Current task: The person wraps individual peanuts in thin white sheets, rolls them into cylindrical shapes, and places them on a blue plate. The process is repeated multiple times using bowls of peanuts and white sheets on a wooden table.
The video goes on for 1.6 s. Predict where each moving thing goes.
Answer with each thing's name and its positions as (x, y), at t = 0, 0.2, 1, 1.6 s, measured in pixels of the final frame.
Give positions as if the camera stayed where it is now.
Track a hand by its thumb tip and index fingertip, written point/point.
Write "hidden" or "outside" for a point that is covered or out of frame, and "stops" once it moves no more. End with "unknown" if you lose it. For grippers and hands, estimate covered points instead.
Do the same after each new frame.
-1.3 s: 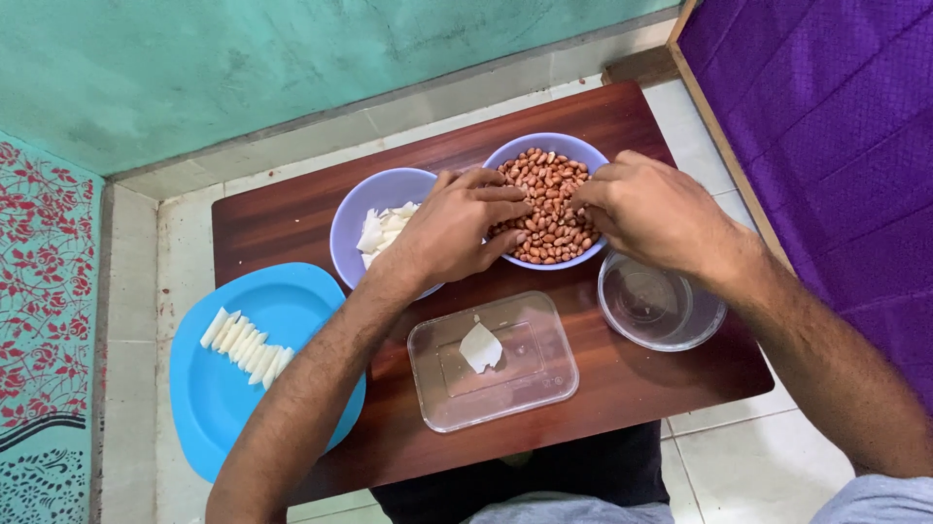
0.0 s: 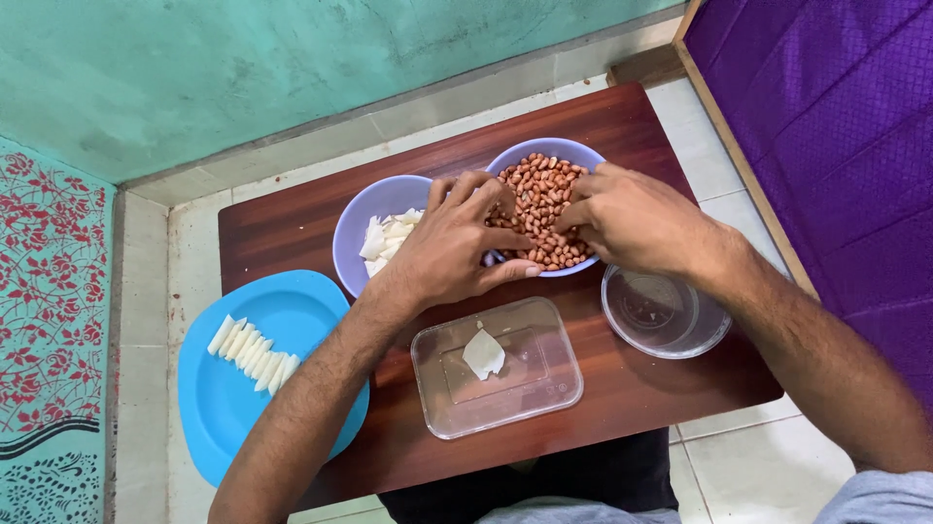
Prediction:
left hand: (537, 274)/(522, 249) (525, 260)/(513, 246) (525, 252)/(540, 251) (503, 240)/(518, 227)
right hand: (581, 229)/(558, 228) (587, 222)/(575, 217) (580, 237)/(574, 243) (575, 219)/(558, 211)

